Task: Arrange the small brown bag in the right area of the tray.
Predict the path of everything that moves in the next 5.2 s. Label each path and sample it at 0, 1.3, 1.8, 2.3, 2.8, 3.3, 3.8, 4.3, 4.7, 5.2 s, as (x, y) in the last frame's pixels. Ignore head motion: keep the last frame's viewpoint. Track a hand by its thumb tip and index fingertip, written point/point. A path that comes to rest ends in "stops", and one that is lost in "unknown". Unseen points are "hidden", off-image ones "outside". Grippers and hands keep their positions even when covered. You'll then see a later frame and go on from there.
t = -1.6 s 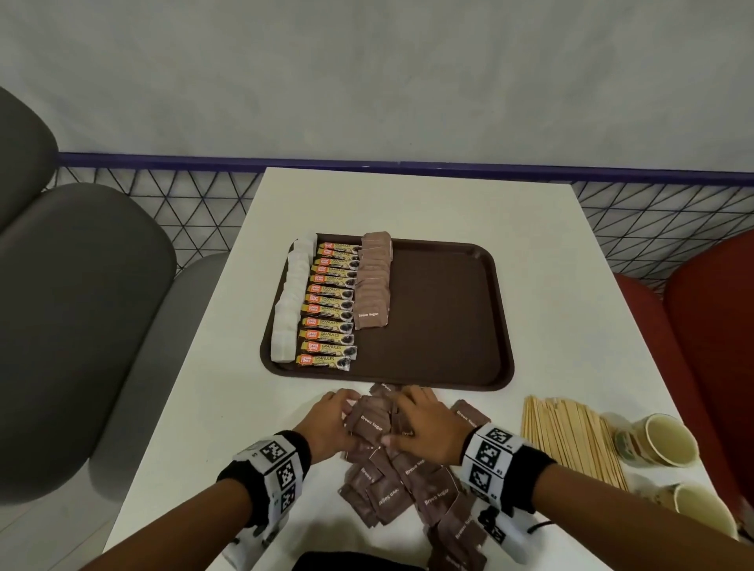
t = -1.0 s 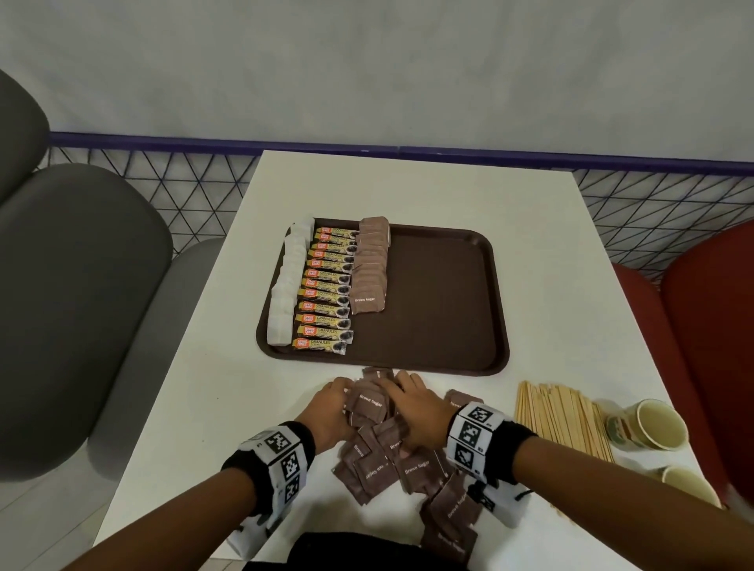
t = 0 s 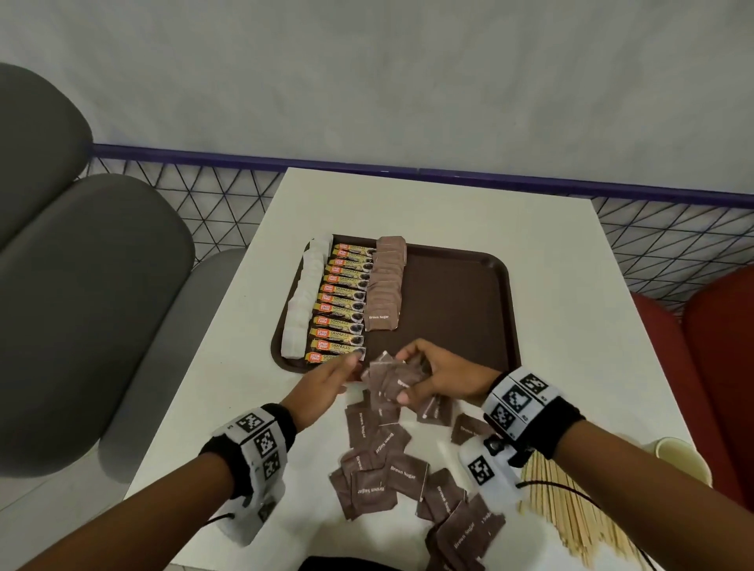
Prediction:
first bunch of brown sugar packets: (395, 380) (338, 371) (326, 371) (301, 365) (295, 363) (297, 356) (298, 347) (283, 350) stops
brown sugar packet: hidden (357, 354) (388, 333) (383, 323) (380, 322) (377, 320) (376, 321) hidden hidden hidden
brown sugar packet: hidden hidden hidden hidden hidden hidden (316, 347) (377, 314) (380, 333) (377, 330)
left hand: (353, 356)/(365, 351) (357, 393)/(358, 351) (344, 386)/(341, 345) (316, 374)/(309, 336) (307, 371)/(302, 335) (314, 361)/(301, 330) (319, 343)/(303, 322) (295, 352)/(289, 326) (298, 349)/(292, 328) (301, 354)/(292, 325)
right hand: (399, 401)/(396, 362) (355, 338)/(353, 334) (379, 336)/(398, 315) (389, 323)/(393, 321) (382, 332)/(392, 313) (378, 318)/(392, 304) (317, 353)/(336, 351) (388, 316)/(389, 310) (391, 331)/(390, 325) (389, 327)/(394, 315)

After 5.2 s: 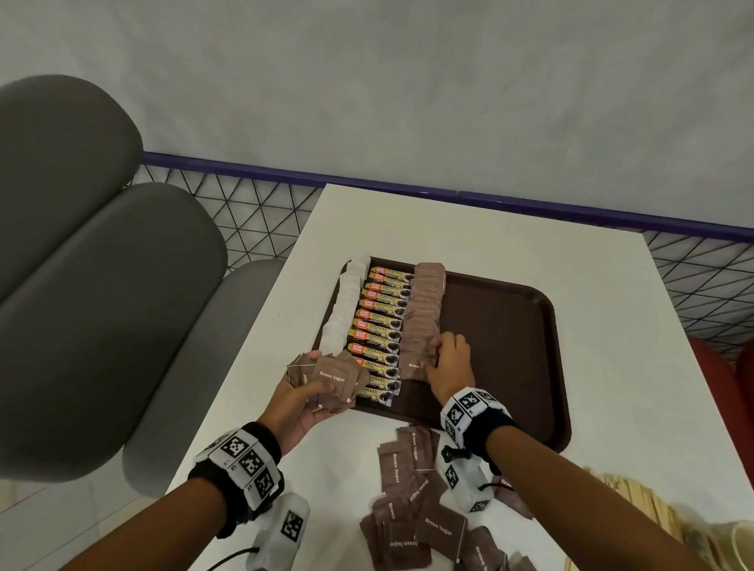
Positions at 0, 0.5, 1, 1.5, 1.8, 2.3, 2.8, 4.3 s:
brown sugar packet: (335, 377) (345, 374) (355, 366) (422, 337) (421, 368) (417, 375) hidden hidden
brown sugar packet: hidden hidden hidden (346, 381) (339, 382) (341, 379) (353, 377) (415, 382)
right hand: (426, 361)/(433, 348) (354, 362)/(365, 359) (359, 363)/(371, 371) (429, 342)/(429, 336) (434, 366)/(431, 358) (428, 373)/(428, 364) (381, 357)/(390, 349) (425, 383)/(432, 375)

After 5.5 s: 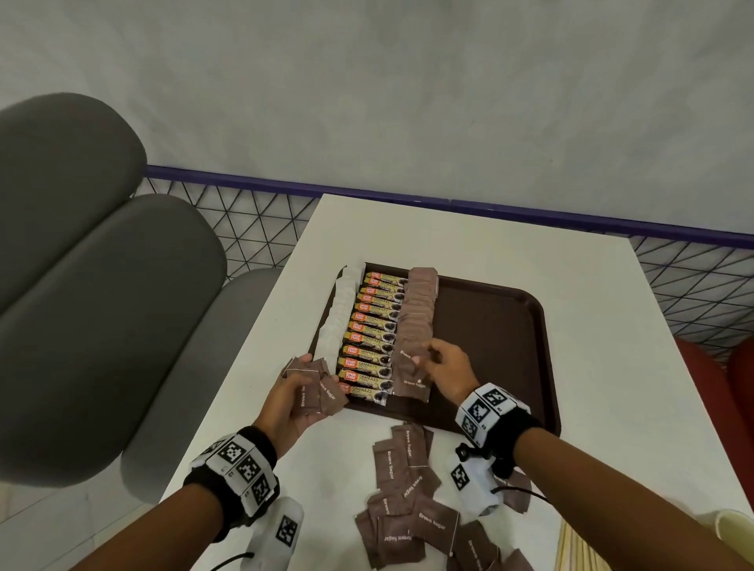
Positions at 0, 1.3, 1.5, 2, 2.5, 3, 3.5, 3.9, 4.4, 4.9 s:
first bunch of brown sugar packets: (313, 389) (326, 377) (325, 378) (302, 382) (312, 382) (324, 383) (322, 376) (322, 375) (327, 387) (332, 383)
brown sugar packet: hidden (343, 376) (347, 378) (419, 374) (408, 394) (408, 393) hidden hidden hidden hidden
brown sugar packet: hidden hidden hidden hidden hidden (342, 391) (355, 386) (385, 371) (407, 397) (405, 398)
left hand: (318, 376)/(316, 355) (346, 376)/(336, 354) (341, 372)/(340, 356) (315, 386)/(309, 357) (325, 387)/(319, 358) (334, 382)/(332, 357) (350, 385)/(341, 360) (342, 378)/(338, 358) (331, 380)/(336, 366) (340, 375)/(338, 366)
right hand: (414, 358)/(413, 352) (355, 371)/(363, 362) (342, 387)/(350, 369) (420, 379)/(427, 372) (410, 394)/(417, 389) (406, 385)/(421, 366) (354, 392)/(366, 382) (388, 376)/(391, 359) (420, 399)/(414, 392) (410, 399)/(406, 388)

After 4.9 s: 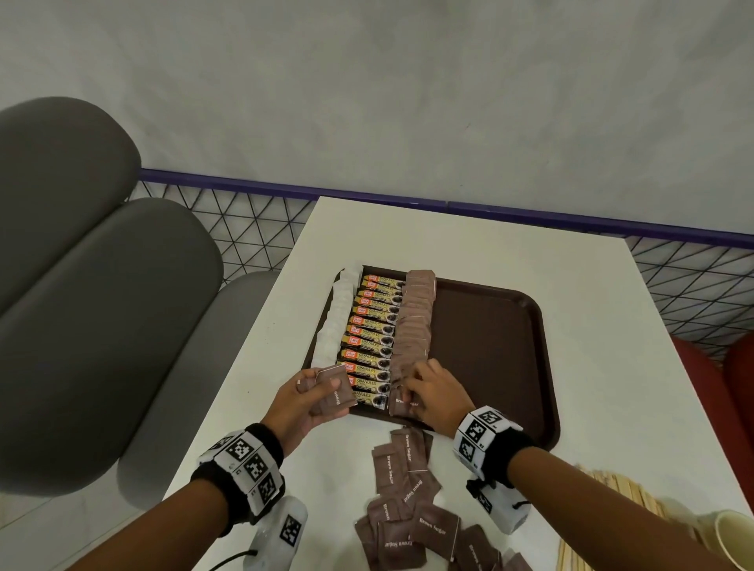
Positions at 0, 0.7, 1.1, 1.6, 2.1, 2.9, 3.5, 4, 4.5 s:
first bunch of brown sugar packets: (330, 389) (374, 353) (365, 338) (335, 338) (342, 334) hidden hidden hidden hidden
brown sugar packet: hidden (391, 357) (457, 290) (448, 287) (451, 288) (451, 282) (451, 282) hidden hidden
brown sugar packet: hidden hidden hidden hidden hidden (385, 327) (459, 288) (451, 291) (449, 291)
left hand: (338, 380)/(336, 371) (392, 348)/(392, 343) (368, 332)/(379, 326) (339, 337)/(345, 321) (342, 328)/(341, 327) (382, 334)/(377, 325) (375, 331)/(375, 320) (352, 343)/(354, 335) (346, 387)/(351, 377)
right hand: (409, 403)/(405, 392) (389, 345)/(388, 338) (466, 286)/(469, 285) (465, 283)/(464, 283) (464, 281)/(477, 274) (393, 328)/(392, 318) (463, 295)/(467, 295) (454, 295)/(462, 297) (470, 301)/(481, 291)

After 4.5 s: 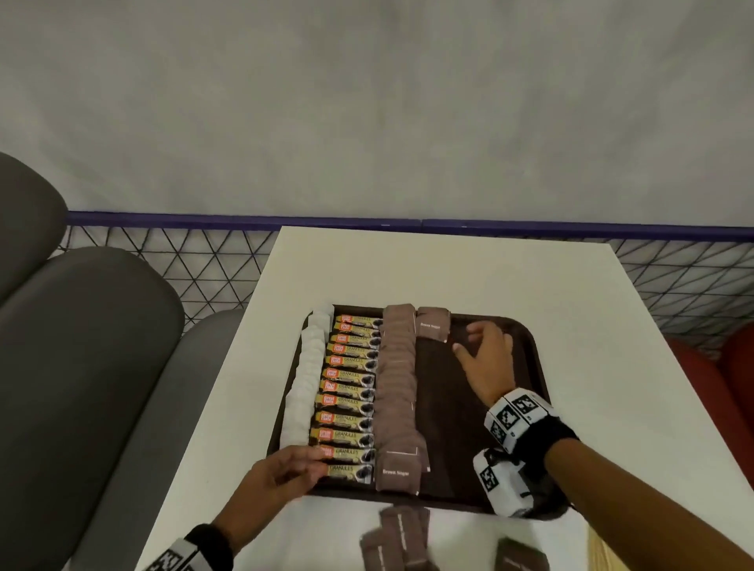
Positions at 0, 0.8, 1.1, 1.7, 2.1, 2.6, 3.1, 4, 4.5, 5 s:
brown sugar packet: (522, 557) (522, 557) (522, 557) (491, 567) hidden hidden hidden hidden hidden hidden
second bunch of brown sugar packets: hidden outside outside outside outside outside outside outside outside (445, 564)
left hand: (321, 475)/(327, 460) outside outside outside/(375, 559) outside/(373, 545) outside/(372, 563) outside (358, 553)/(367, 514) outside/(364, 522) (348, 556)/(339, 553)
right hand: (457, 344)/(468, 331) outside outside outside/(492, 551) outside/(425, 531) outside/(395, 532) outside/(402, 533) outside/(406, 570) outside/(423, 562) (437, 570)/(448, 515)

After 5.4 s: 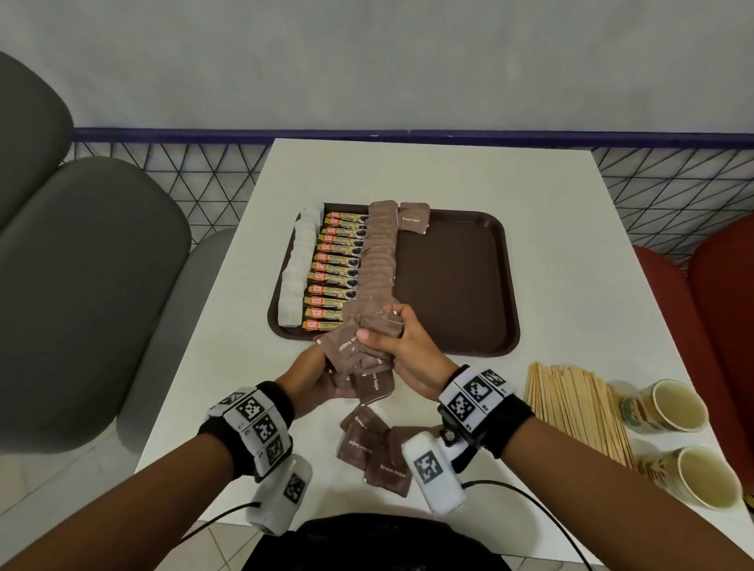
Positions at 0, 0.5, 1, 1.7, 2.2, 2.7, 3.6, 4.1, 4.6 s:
second bunch of brown sugar packets: (360, 351) (354, 351) (363, 351) (342, 339) (328, 325) (307, 308) (324, 310) (331, 325) (331, 321)
brown sugar packet: hidden hidden hidden (368, 327) (428, 260) (414, 225) (405, 213) stops
brown sugar packet: hidden hidden hidden hidden hidden hidden hidden (336, 294) (362, 279)
left hand: (352, 332)/(374, 337) (323, 310)/(382, 329) (357, 323)/(385, 330) (344, 323)/(361, 317) (331, 312)/(350, 309) (314, 310)/(327, 298) (330, 307)/(341, 298) (339, 319)/(354, 309) (338, 318)/(351, 308)
right hand: (360, 338)/(375, 311) (340, 343)/(360, 313) (349, 341)/(371, 312) (376, 338)/(382, 328) (434, 270)/(434, 263) (418, 234)/(421, 230) (361, 265)/(366, 262) (348, 300)/(351, 293) (371, 279)/(369, 276)

